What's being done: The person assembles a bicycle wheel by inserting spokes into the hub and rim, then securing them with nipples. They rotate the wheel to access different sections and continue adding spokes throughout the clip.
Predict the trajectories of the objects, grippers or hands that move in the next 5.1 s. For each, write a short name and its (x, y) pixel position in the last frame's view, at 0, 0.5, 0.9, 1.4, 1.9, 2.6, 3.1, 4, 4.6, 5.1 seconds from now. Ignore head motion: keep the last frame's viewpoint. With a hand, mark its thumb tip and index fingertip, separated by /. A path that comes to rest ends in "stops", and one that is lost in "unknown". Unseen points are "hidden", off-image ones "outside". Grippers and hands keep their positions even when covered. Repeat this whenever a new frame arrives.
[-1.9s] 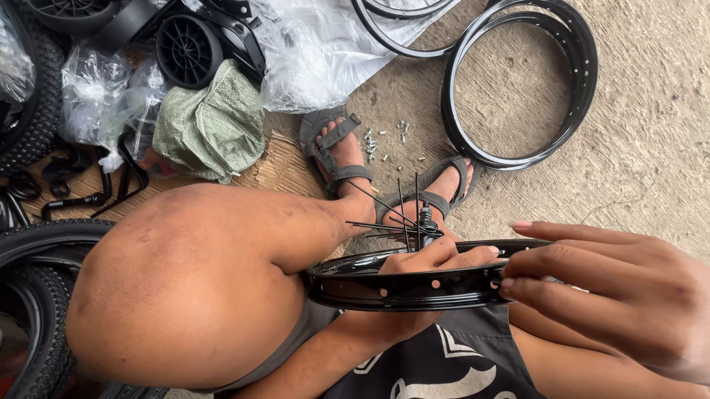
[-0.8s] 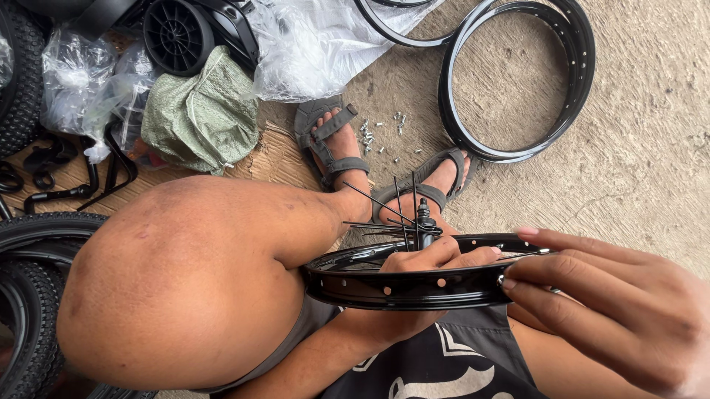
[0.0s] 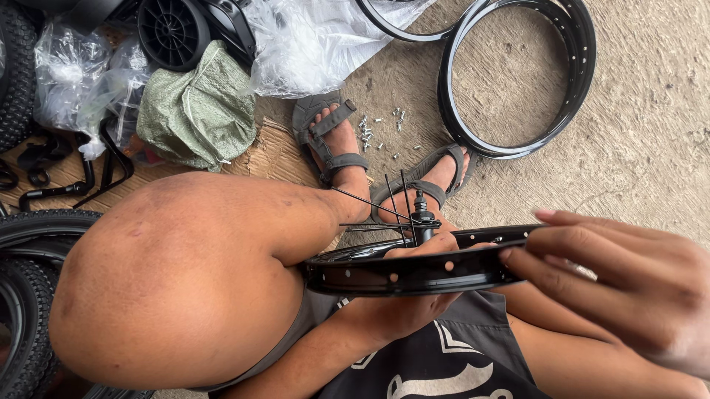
left hand: (477, 277)/(492, 243) (478, 276)/(472, 258) (485, 282)/(491, 259) (479, 284)/(501, 247) (481, 285)/(508, 244) (482, 282)/(507, 245) (476, 274)/(511, 243) stops
right hand: (543, 304)/(515, 251) (555, 284)/(523, 232) (547, 280)/(524, 236) (536, 325)/(516, 276) (567, 316)/(537, 276) (572, 313)/(527, 266) (568, 301)/(532, 259) (553, 334)/(517, 306) (564, 325)/(535, 281) (561, 291)/(548, 266)

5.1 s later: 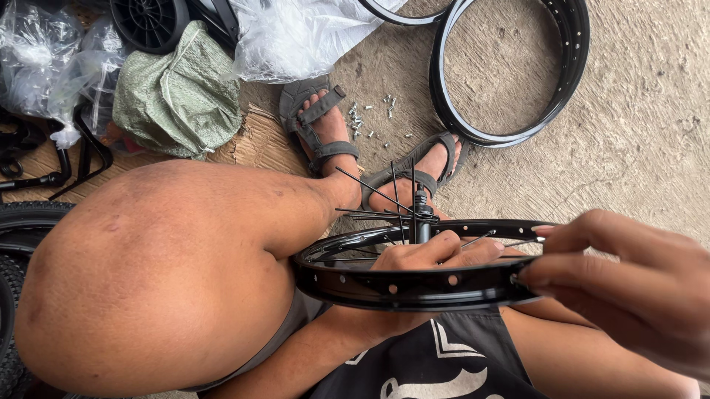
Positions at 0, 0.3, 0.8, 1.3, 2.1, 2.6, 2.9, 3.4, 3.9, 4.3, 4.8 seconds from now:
black bicycle wheel with hub and spokes: (430, 264) (427, 262) (426, 253) (433, 247) (418, 231) (436, 228) (434, 233) (431, 232) (428, 229) stops
left hand: (475, 282)/(499, 238) (469, 279)/(491, 239) (473, 256)/(492, 220) (431, 237)/(473, 222) (457, 337)/(447, 300) (449, 239)/(479, 212) (437, 240)/(468, 212) (440, 241)/(456, 214) (430, 235)/(447, 207) (423, 233)/(441, 204) (414, 224)/(436, 199)
right hand: (550, 291)/(538, 266) (545, 284)/(531, 263) (538, 259)/(528, 237) (514, 281)/(527, 274) (416, 241)/(423, 229) (404, 244)/(411, 246) (401, 242)/(408, 244) (400, 245)/(406, 241) (397, 244)/(408, 224) (392, 244)/(405, 221) (387, 239)/(399, 210)

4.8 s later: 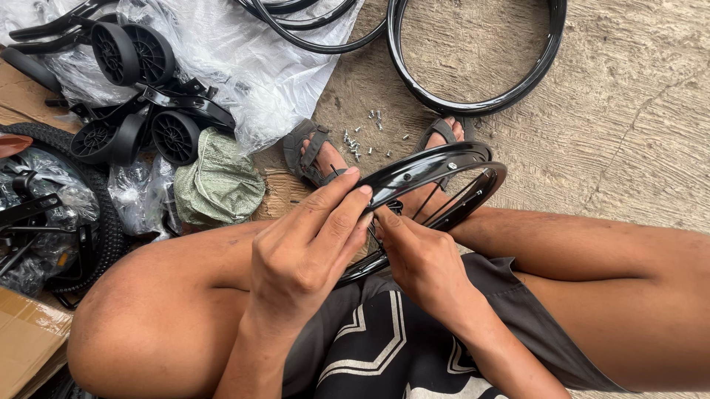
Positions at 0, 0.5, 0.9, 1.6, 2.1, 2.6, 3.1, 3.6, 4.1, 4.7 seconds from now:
black bicycle wheel with hub and spokes: (394, 215) (383, 214) (382, 211) (382, 208) (384, 211) (381, 210) (379, 209) (382, 207) (396, 199) (392, 200)
left hand: (364, 214)/(362, 186) (330, 211)/(328, 188) (306, 217)/(296, 195) (314, 223)/(308, 178) (319, 218)/(325, 166) (329, 201)/(317, 180) (325, 199)/(316, 177) (311, 214)/(300, 197) (307, 207)/(292, 202) (309, 221)/(312, 198)
right hand: (381, 235)/(375, 205) (367, 239)/(349, 195) (377, 246)/(344, 203) (372, 240)/(351, 218) (375, 247)/(351, 219) (371, 241)/(363, 230) (370, 239)/(351, 220) (367, 232)/(349, 214) (369, 221)/(339, 193) (361, 225)/(352, 221)

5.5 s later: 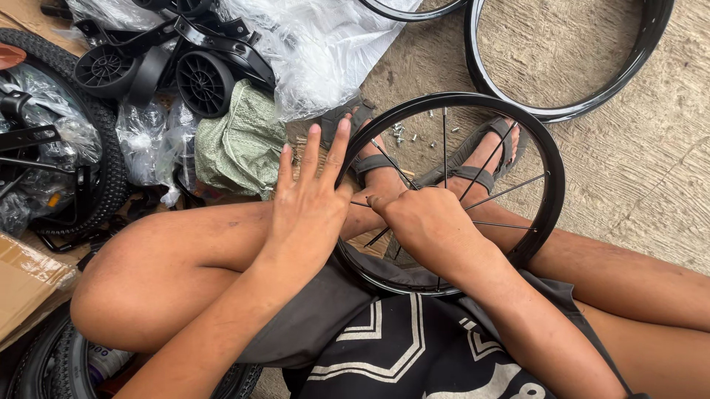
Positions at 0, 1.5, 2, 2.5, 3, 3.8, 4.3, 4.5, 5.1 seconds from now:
left hand: (341, 198)/(337, 190) (353, 199)/(338, 197) (348, 202)/(338, 195) (432, 203)/(432, 185) (434, 181)/(430, 160) (422, 200)/(418, 175) (417, 218)/(412, 191) stops
right hand: (400, 214)/(376, 194) (399, 216)/(375, 191) (400, 217)/(375, 191) (389, 223)/(376, 203) (397, 219)/(383, 204) stops

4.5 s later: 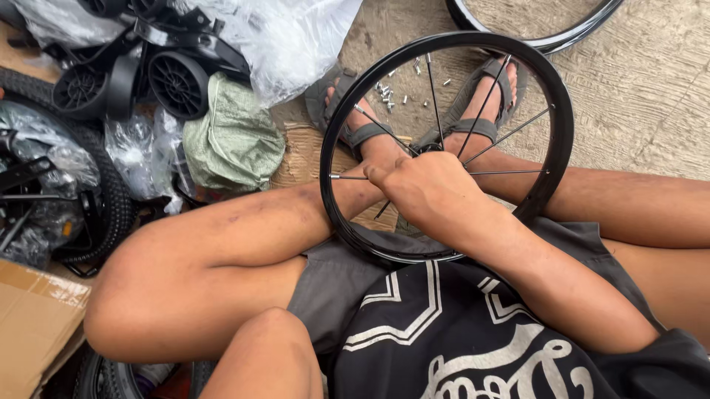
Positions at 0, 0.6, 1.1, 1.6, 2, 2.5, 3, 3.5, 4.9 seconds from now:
black bicycle wheel with hub and spokes: (446, 149) (444, 152) (444, 153) (445, 160) (469, 158) (471, 154) (444, 157) stops
left hand: (418, 185)/(407, 155) (418, 187)/(404, 155) (414, 190)/(397, 155) (369, 193)/(326, 148) (431, 180)/(427, 163) (451, 161)/(442, 167) (450, 149)/(443, 148) (446, 133)/(441, 135) (371, 49)/(364, 40)
right hand: (399, 185)/(378, 167) (397, 184)/(380, 168) (397, 182)/(377, 165) (431, 156)/(401, 122) (473, 139)/(454, 95) (490, 125)/(481, 100) (481, 130)/(476, 121) (504, 110)/(505, 92) (443, 108)/(442, 112)

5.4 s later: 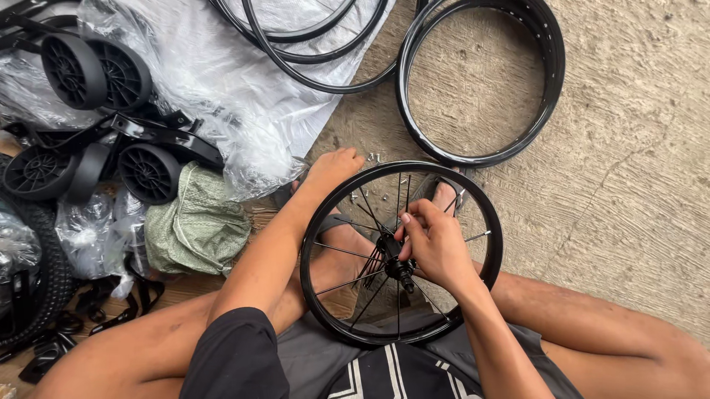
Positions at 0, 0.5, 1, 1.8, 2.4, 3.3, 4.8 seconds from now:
left hand: (360, 165)/(363, 159) (395, 146)/(397, 141) (399, 162)/(401, 159) (405, 160)/(408, 158) (405, 163)/(406, 159) (405, 166)/(408, 163) (404, 168)/(408, 166)

